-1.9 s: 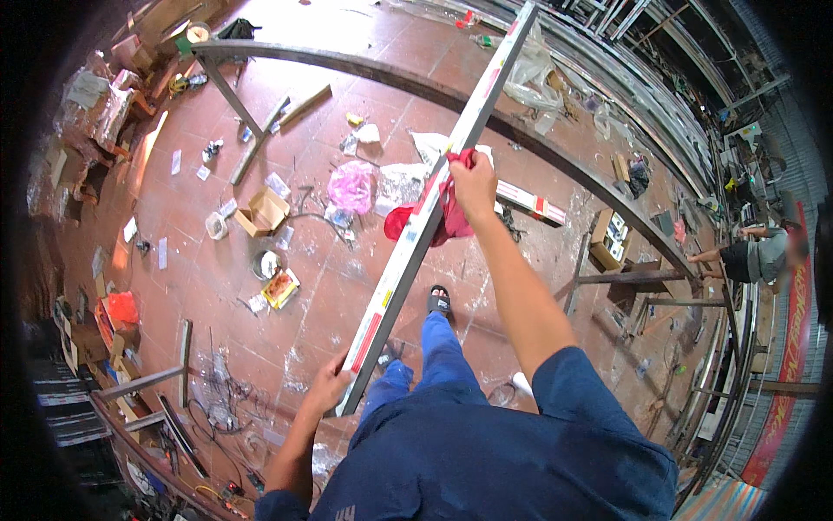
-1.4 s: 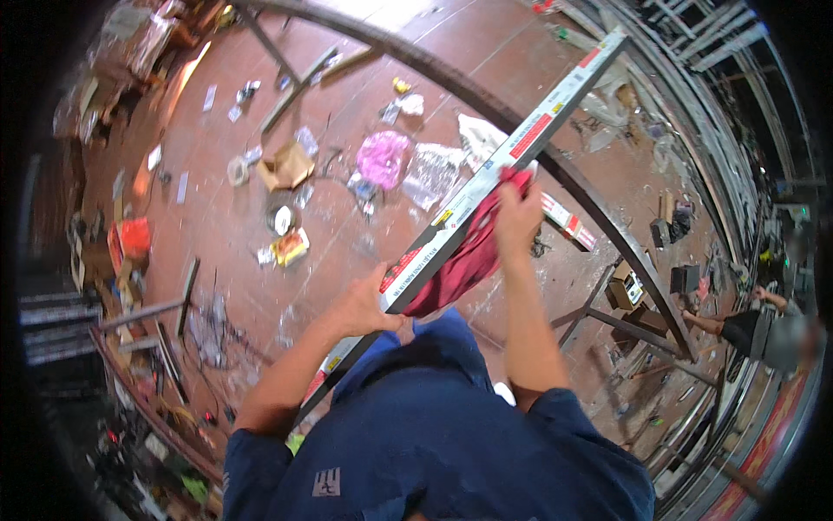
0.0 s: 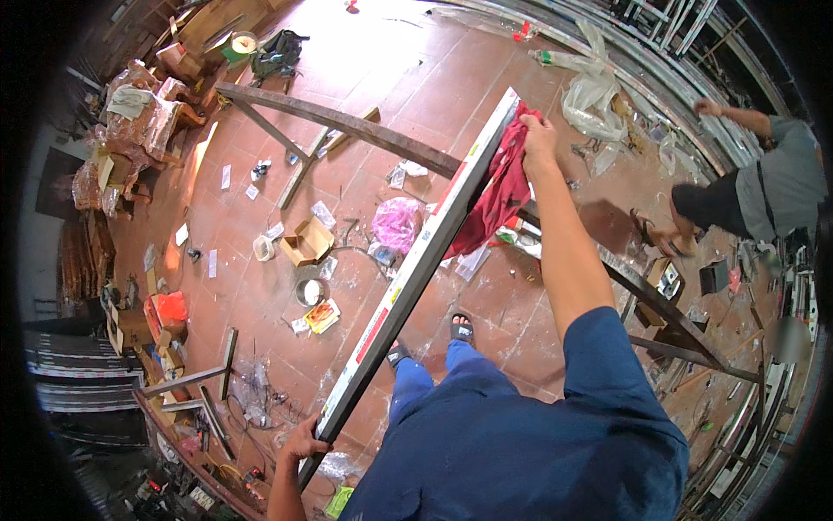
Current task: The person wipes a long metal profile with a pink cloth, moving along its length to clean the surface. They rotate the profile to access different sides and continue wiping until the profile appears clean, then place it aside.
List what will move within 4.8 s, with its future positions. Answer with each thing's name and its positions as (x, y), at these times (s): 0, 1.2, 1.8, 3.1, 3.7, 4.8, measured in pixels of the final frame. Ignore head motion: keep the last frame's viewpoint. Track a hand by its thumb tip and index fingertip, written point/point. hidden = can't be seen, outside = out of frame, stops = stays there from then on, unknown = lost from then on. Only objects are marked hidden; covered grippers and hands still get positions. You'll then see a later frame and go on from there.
long dark metal profile: (414, 274) (403, 336) (399, 332) (386, 331) (364, 379) (324, 407)
pink cloth: (497, 189) (481, 264) (444, 283) (415, 278) (400, 317) (350, 437)
left hand: (332, 449)/(331, 419) (331, 456)/(364, 458) (360, 408)/(379, 418) (367, 447)/(369, 437) (319, 444)/(358, 437) (325, 431)/(342, 430)
right hand: (522, 117)/(523, 117) (494, 220)/(490, 211) (437, 236)/(442, 224) (401, 241)/(402, 233) (383, 266)/(384, 252) (332, 419)/(329, 414)

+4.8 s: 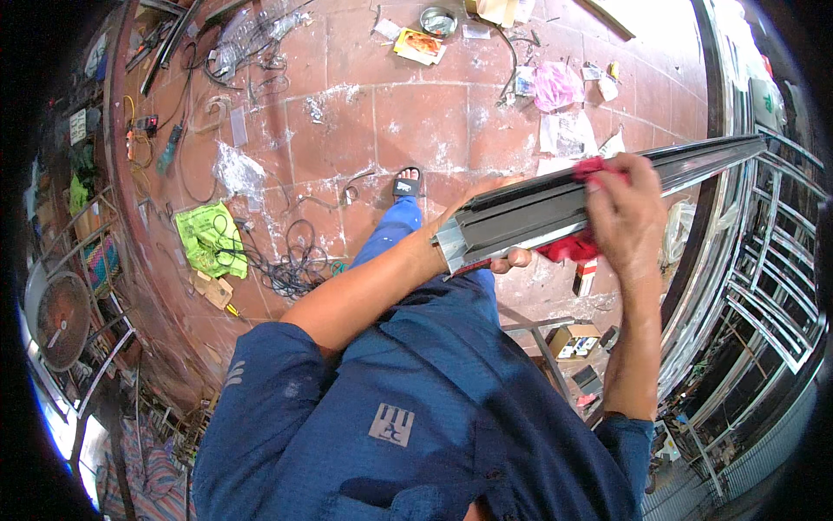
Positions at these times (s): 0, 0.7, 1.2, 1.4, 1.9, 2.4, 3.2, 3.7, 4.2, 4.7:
long dark metal profile: (622, 182) (631, 175) (630, 172) (623, 176) (617, 176) (638, 166) (670, 163) (661, 157) (658, 157) (634, 152)
pink cloth: (577, 228) (505, 173) (582, 202) (566, 166) (598, 168) (547, 195) (548, 217) (644, 175) (638, 193) (699, 179)
left hand: (510, 170)/(553, 202) (507, 162)/(546, 184) (488, 158)/(549, 193) (476, 157)/(539, 200) (469, 225)/(485, 224) (469, 245)/(466, 211) (459, 231)/(451, 180) (497, 221)/(490, 151) (542, 211)/(556, 136) (524, 175)/(550, 120)
right hand: (590, 192)/(595, 183) (534, 206)/(536, 194) (587, 165)/(591, 158) (615, 154)/(618, 152) (621, 148)/(625, 147) (474, 208)/(481, 204) (550, 160)/(558, 144) (599, 149)/(599, 137) (669, 141)/(674, 137) (665, 144)/(671, 142)

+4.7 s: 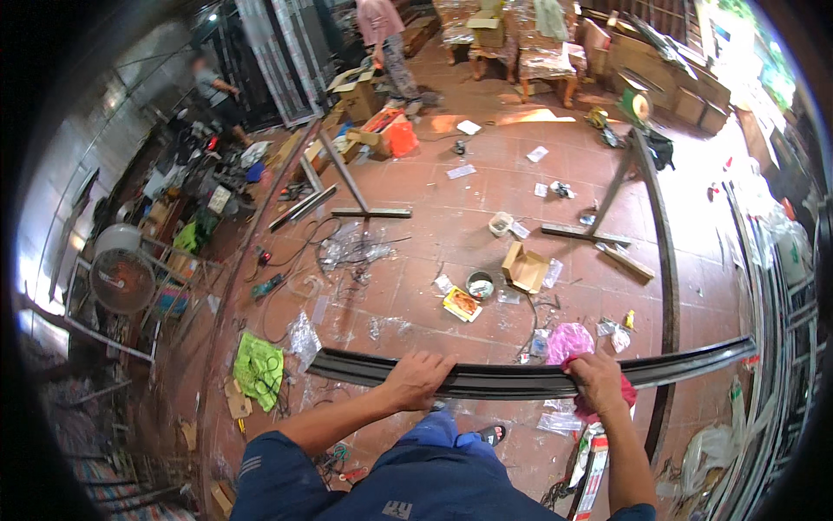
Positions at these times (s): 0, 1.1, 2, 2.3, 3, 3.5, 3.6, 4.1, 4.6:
long dark metal profile: (527, 382) (523, 364) (586, 352) (590, 352) (513, 354) (502, 348) (492, 332) (463, 337) (483, 344)
pink cloth: (607, 395) (564, 388) (612, 386) (638, 381) (667, 374) (650, 379) (643, 380) (648, 382) (640, 383)
left hand: (437, 391)/(455, 358) (506, 372)/(522, 347) (454, 358)/(488, 320) (433, 352)/(469, 315) (396, 355)/(426, 321) (408, 404)/(420, 358) (400, 405)/(407, 358) (404, 433)/(399, 402) (433, 429)/(424, 398)
right hand: (566, 372)/(571, 370) (550, 354)/(552, 351) (611, 343)/(614, 336) (654, 341)/(656, 335) (727, 341)/(726, 332) (692, 375)/(685, 377) (673, 376)/(673, 378) (674, 398)/(689, 392) (654, 393)/(668, 379)

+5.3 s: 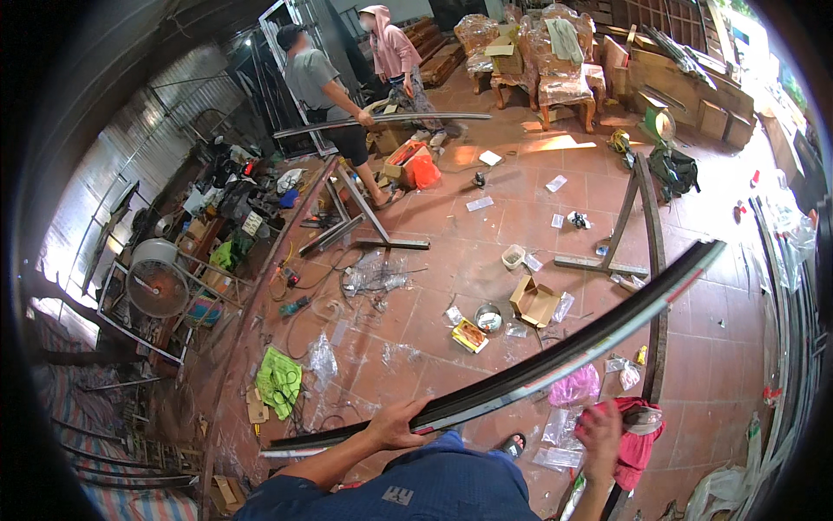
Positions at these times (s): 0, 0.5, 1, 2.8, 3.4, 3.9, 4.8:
long dark metal profile: (501, 388) (508, 422) (492, 418) (458, 466) (466, 469) (484, 472) outside
left hand: (426, 438)/(433, 396) (461, 436)/(471, 390) (372, 361)/(388, 366) (407, 422)/(411, 427) (405, 425)/(414, 421) (406, 417)/(414, 414) (402, 388)/(432, 373)
right hand: (603, 426)/(607, 401) (580, 443)/(572, 420) (620, 473)/(611, 454) outside/(609, 513) outside/(602, 514) outside outside

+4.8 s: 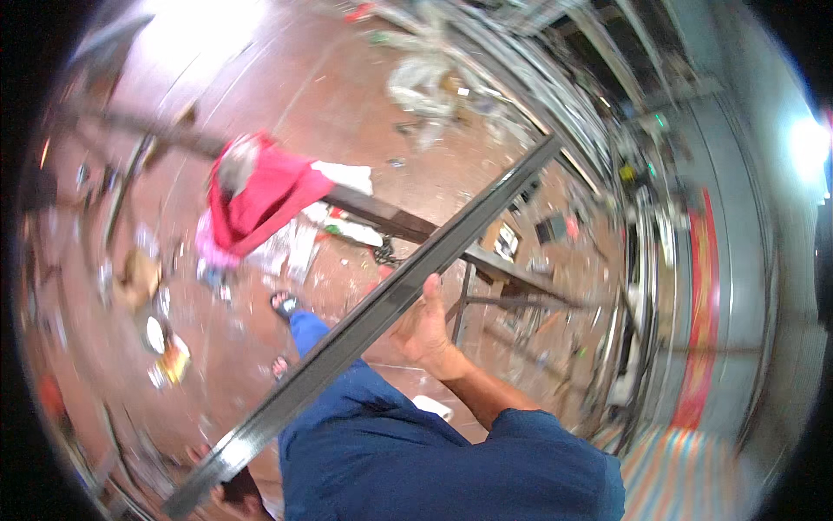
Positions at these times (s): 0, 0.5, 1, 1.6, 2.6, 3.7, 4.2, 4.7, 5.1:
long dark metal profile: (371, 319) (438, 442) (508, 444) (591, 363) (621, 293) (617, 227) (633, 237) (639, 231) (640, 220)
left hand: (217, 488)/(191, 445) (232, 477)/(222, 419) (446, 453)/(438, 396) (594, 329)/(586, 303) (608, 267)/(602, 255) (599, 179)/(597, 183) (622, 198)/(619, 202) (632, 204)/(631, 211) (632, 190)/(631, 196)
right hand: (441, 274)/(384, 272) (513, 429)/(480, 410) (542, 450)/(530, 439) (600, 413)/(594, 398) (642, 328)/(633, 318) (625, 240)/(620, 237) (638, 242)/(634, 242) (645, 243)/(641, 248) (644, 225)/(642, 229)

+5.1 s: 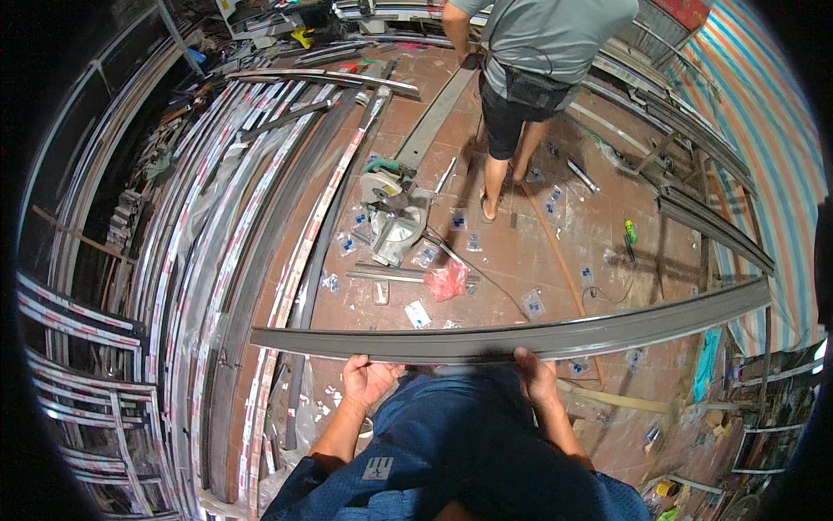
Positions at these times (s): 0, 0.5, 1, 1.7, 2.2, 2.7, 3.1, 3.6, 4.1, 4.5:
long dark metal profile: (488, 345) (505, 202) (484, 130) (479, 45) (466, 28) (459, 13) (445, 7) (472, 8) (414, 9) (392, 13)
left hand: (363, 355)/(384, 345) (416, 244)/(424, 231) (468, 124)/(462, 119) (499, 31)/(484, 35) (501, 25)/(495, 35) (504, 7)/(506, 15) outside outside outside outside
right hand: (514, 352)/(518, 331) (534, 190)/(521, 187) (534, 131)/(522, 134) (536, 75)/(526, 74) (533, 54)/(525, 53) (533, 33)/(525, 36) (503, 27)/(498, 29) (453, 17)/(453, 20) (395, 24)/(394, 28) (382, 23)/(378, 24)

